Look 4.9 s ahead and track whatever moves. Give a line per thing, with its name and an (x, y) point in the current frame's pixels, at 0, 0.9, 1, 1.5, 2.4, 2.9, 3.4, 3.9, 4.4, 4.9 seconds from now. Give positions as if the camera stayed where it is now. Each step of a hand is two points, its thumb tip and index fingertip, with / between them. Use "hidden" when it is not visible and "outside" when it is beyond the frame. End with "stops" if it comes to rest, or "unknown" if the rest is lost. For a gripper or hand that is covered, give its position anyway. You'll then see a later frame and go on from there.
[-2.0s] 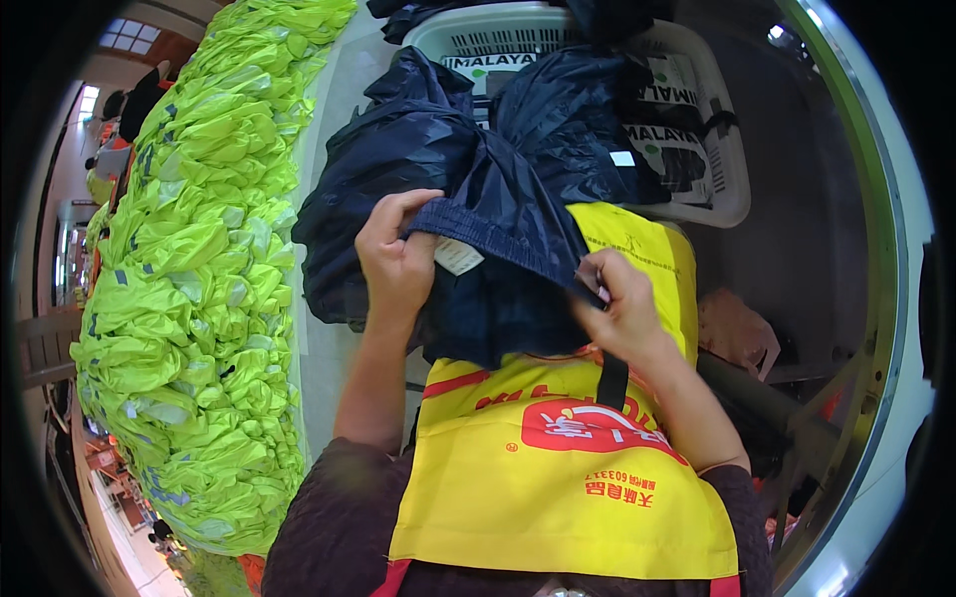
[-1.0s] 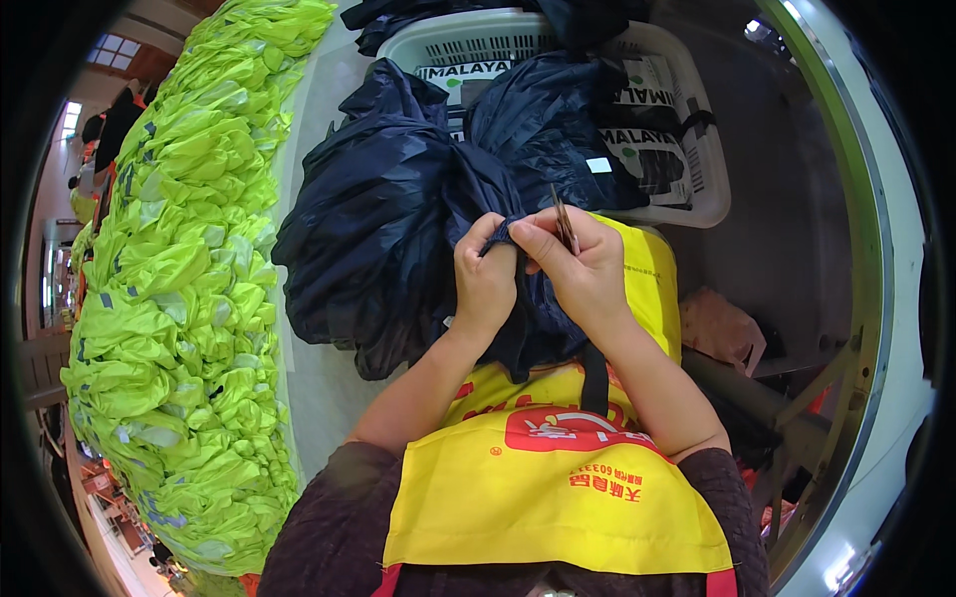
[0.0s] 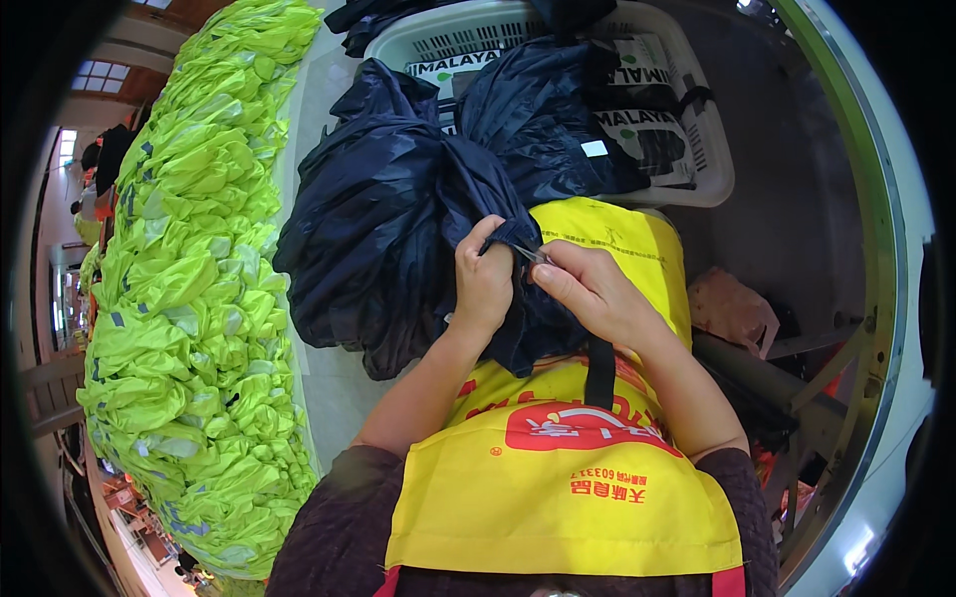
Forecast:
navy rain pants: (515, 261) (526, 273) (525, 272) (491, 220) (519, 265) (515, 258) (521, 264) (508, 266) (508, 269) (509, 274)
small thread snips: (535, 257) (581, 197) (587, 200) (649, 212) (661, 245) (656, 258) (646, 264) (618, 303) (632, 204) (527, 171)
left hand: (512, 243)/(518, 250) (500, 231)/(511, 251) (496, 229)/(507, 251) (380, 207)/(400, 190) (483, 373)/(475, 344) (418, 223)/(417, 227) (446, 221)/(434, 190) (458, 219)/(466, 210) (460, 221)/(460, 217) (474, 198)/(475, 197)
right hand: (538, 271)/(549, 284) (534, 218)/(540, 226) (537, 221)/(544, 229) (628, 242)/(636, 220) (643, 250)/(652, 231) (644, 262)/(645, 243) (642, 266)/(641, 249) (621, 302)/(617, 286) (592, 230)/(598, 229) (500, 191)/(502, 187)

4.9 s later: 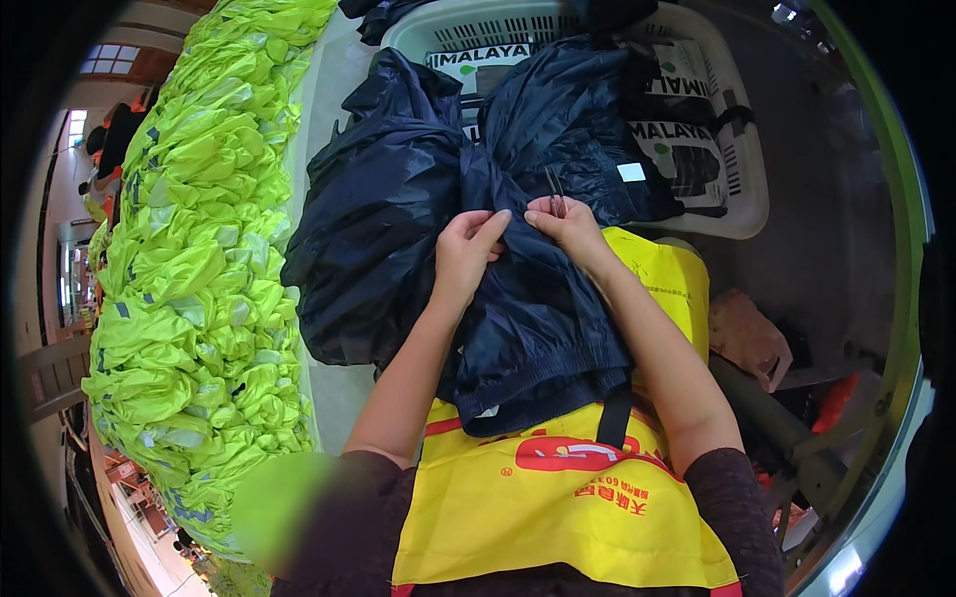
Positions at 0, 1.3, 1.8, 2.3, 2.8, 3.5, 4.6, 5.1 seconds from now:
navy rain pants: (530, 306) (541, 302) (544, 295) (548, 301) (553, 299) (541, 273) (596, 216) (607, 247)
small thread snips: (557, 194) (549, 186) (538, 202) (525, 222) (514, 211) (668, 359) (690, 277) (703, 273)
left hand: (498, 221)/(499, 219) (503, 210)/(506, 205) (494, 215)/(499, 217) (494, 215)/(500, 217) (497, 214)/(501, 214) (508, 378)/(515, 369) (526, 175)/(518, 181) (536, 173)/(529, 170)
right hand: (526, 215)/(529, 209) (524, 198)/(534, 201) (539, 197)/(553, 202) (534, 234)/(548, 219) (532, 206)/(540, 204) (640, 366)/(646, 352) (666, 276)/(666, 281) (688, 269)/(682, 281)

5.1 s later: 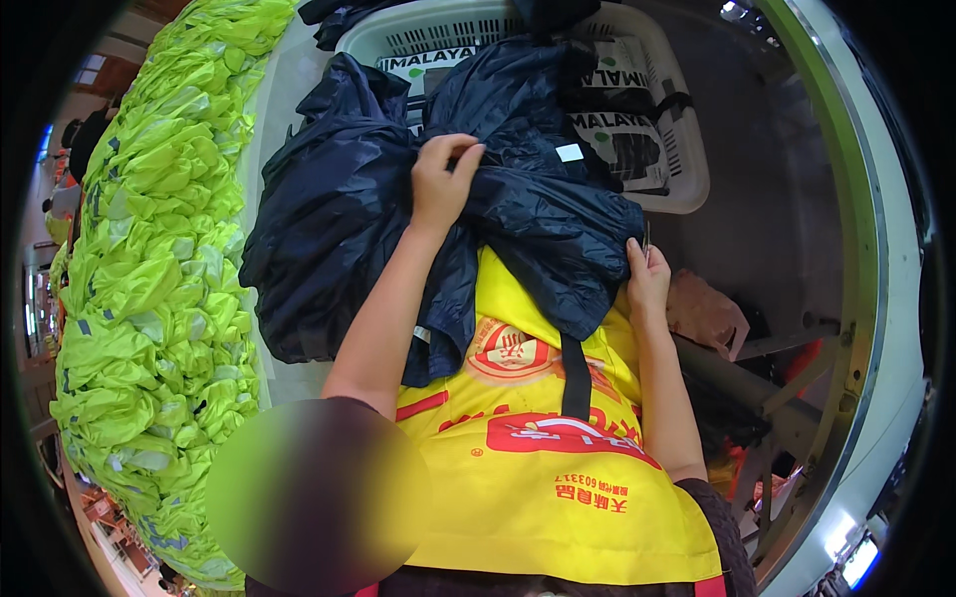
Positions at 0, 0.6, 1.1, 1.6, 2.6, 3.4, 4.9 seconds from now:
navy rain pants: (553, 231) (546, 232) (539, 234) (546, 236) (290, 190) (321, 208) (321, 208)
navy rain pants: (511, 112) (511, 112) (511, 112) (511, 112) (511, 112) (514, 131) (591, 178)
small thread snips: (647, 242) (646, 200) (628, 198) (657, 204) (675, 234) (629, 259) (702, 186)
left hand: (478, 155)/(472, 153) (456, 167)/(455, 179) (463, 167)/(468, 180) (455, 209)/(463, 184) (235, 255)/(243, 243) (499, 108)/(486, 96) (452, 239)/(433, 192)
right hand: (632, 239)/(627, 251) (626, 200)/(620, 215) (611, 197)/(610, 215) (634, 212)/(629, 216) (659, 231)/(648, 246) (613, 251)/(607, 263) (665, 194)/(666, 179)

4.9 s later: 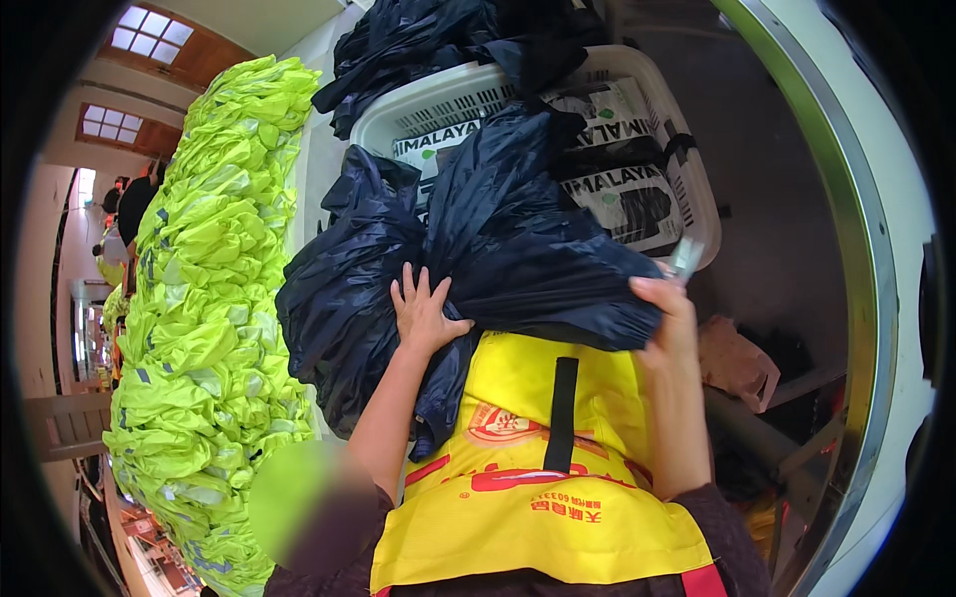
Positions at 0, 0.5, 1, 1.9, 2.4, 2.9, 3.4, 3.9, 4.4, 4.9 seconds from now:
navy rain pants: (553, 284) (548, 295) (545, 356) (497, 388) (505, 396) (507, 387) (498, 381) (486, 367) (483, 377) (480, 380)
small thread snips: (680, 266) (585, 433) (679, 354) (567, 416) (590, 369) (604, 373) (584, 317) (566, 328) (586, 370) (606, 390)
left hand: (467, 323)/(447, 280) (510, 330)/(511, 281) (525, 417)/(515, 351) (472, 409)/(466, 391) (483, 396)/(476, 371) (527, 422)/(531, 401) (540, 417)/(542, 411) (541, 385)/(548, 376) (541, 369)/(542, 367) (532, 371)/(542, 370)
right hand: (635, 284)/(643, 263) (571, 425)/(559, 405) (633, 369)/(650, 350) (571, 420)/(560, 401) (562, 391)/(567, 382) (581, 380)/(583, 376) (560, 324)/(566, 333) (570, 321)/(550, 334) (552, 385)/(548, 352) (610, 379)/(570, 393)

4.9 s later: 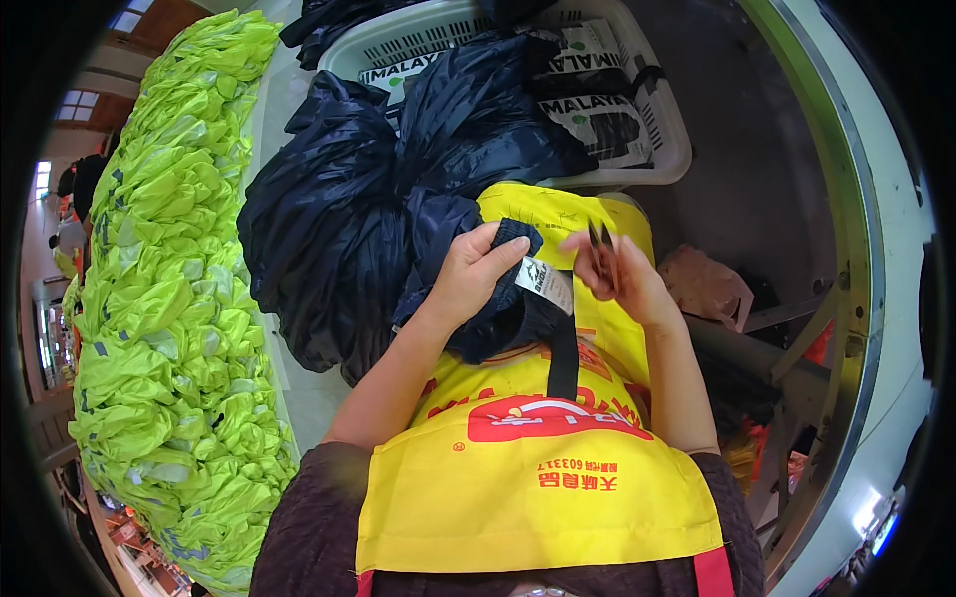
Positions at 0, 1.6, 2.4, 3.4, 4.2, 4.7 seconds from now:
small thread snips: (603, 254) (558, 242) (559, 237) (560, 242) (565, 235) (523, 235)
left hand: (521, 243)/(530, 245) (533, 264)/(542, 259) (538, 269)/(534, 274) (538, 281)/(533, 283) (530, 266)/(535, 260) (482, 285)/(484, 263)
right hand: (608, 239)/(565, 262) (568, 255)/(555, 254) (566, 250)/(555, 251) (567, 247)/(556, 249) (542, 238)/(542, 235) (507, 266)/(497, 245)

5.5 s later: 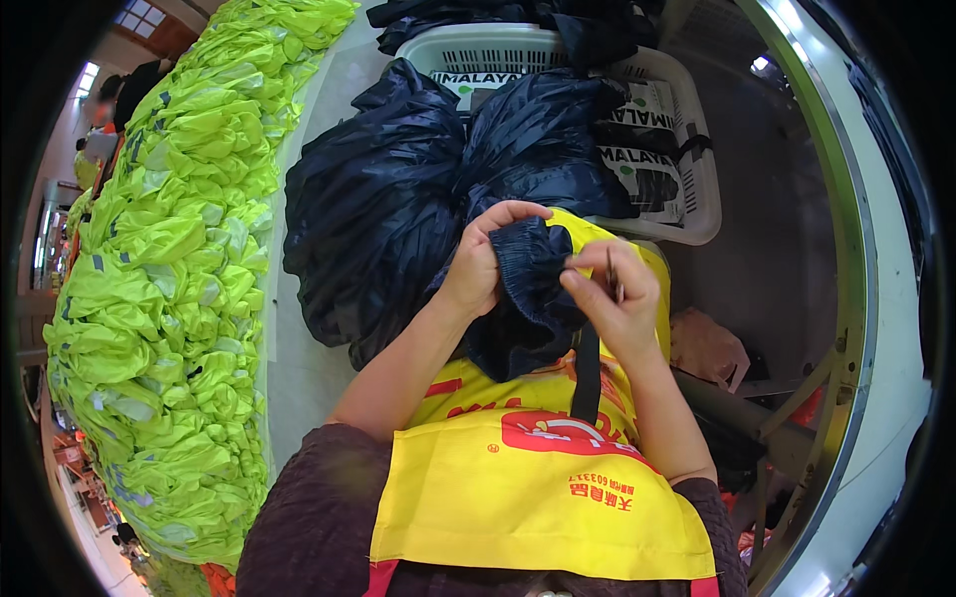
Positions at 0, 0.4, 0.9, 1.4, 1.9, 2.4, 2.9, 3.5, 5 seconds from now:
navy rain pants: (526, 284) (555, 278) (556, 277) (565, 269) (570, 275) (569, 277) (562, 273) (573, 280) (615, 276)
small thread snips: (612, 276) (603, 283) (594, 290) (631, 278) (638, 297) (633, 329) (646, 318) (649, 314) (704, 310)
left hand: (524, 227)/(542, 211) (474, 240)/(465, 190) (512, 319)/(513, 270) (577, 349)/(583, 308) (497, 224)/(499, 227) (505, 235)/(510, 231) (505, 256)/(511, 242) (511, 225)/(504, 238) (578, 270)/(571, 263)
right hand: (554, 289)/(565, 273) (662, 236)/(657, 240) (596, 299)/(603, 272) (601, 285)/(616, 272) (602, 293)/(627, 281) (600, 323)/(619, 322) (618, 316)/(628, 322) (621, 312)/(633, 325) (666, 307)/(668, 296)

